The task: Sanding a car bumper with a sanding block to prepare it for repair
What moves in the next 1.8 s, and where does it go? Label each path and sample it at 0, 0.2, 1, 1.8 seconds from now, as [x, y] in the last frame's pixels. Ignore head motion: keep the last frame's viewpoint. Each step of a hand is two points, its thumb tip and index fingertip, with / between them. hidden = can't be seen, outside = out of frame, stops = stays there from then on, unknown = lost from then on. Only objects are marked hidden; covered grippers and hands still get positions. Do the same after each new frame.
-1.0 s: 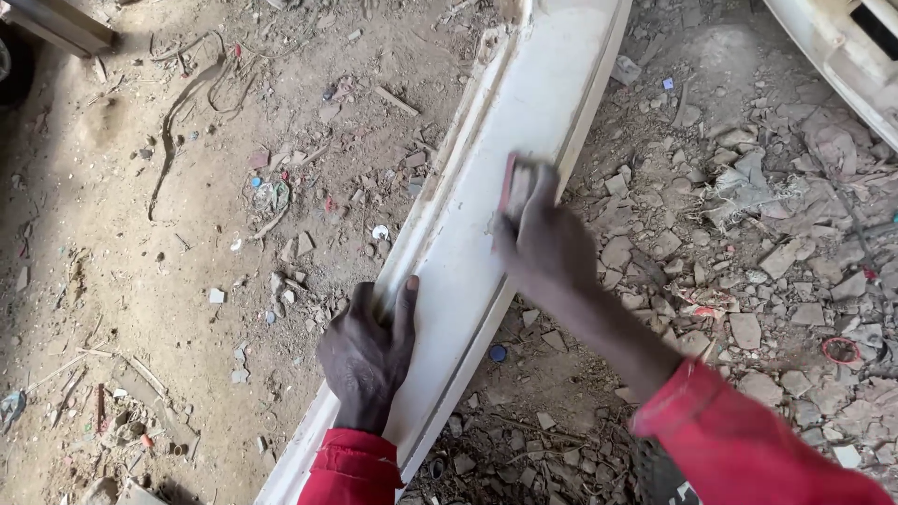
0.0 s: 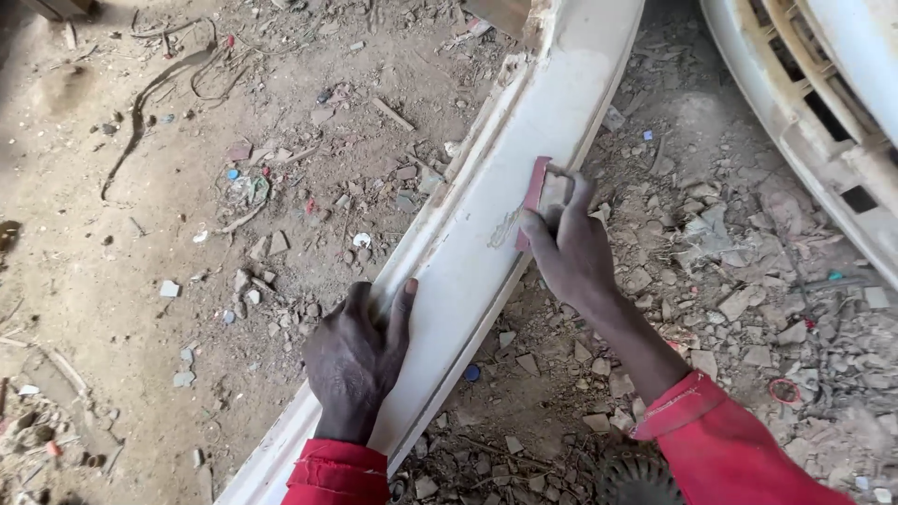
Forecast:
sanding block with reddish sandpaper: [544, 202] [600, 308] hidden [562, 390]
left hand: [413, 288]/[379, 318] [412, 291]/[377, 304] [387, 300]/[369, 323] [404, 281]/[382, 315]
right hand: [531, 214]/[557, 185] [603, 306]/[608, 322] unknown

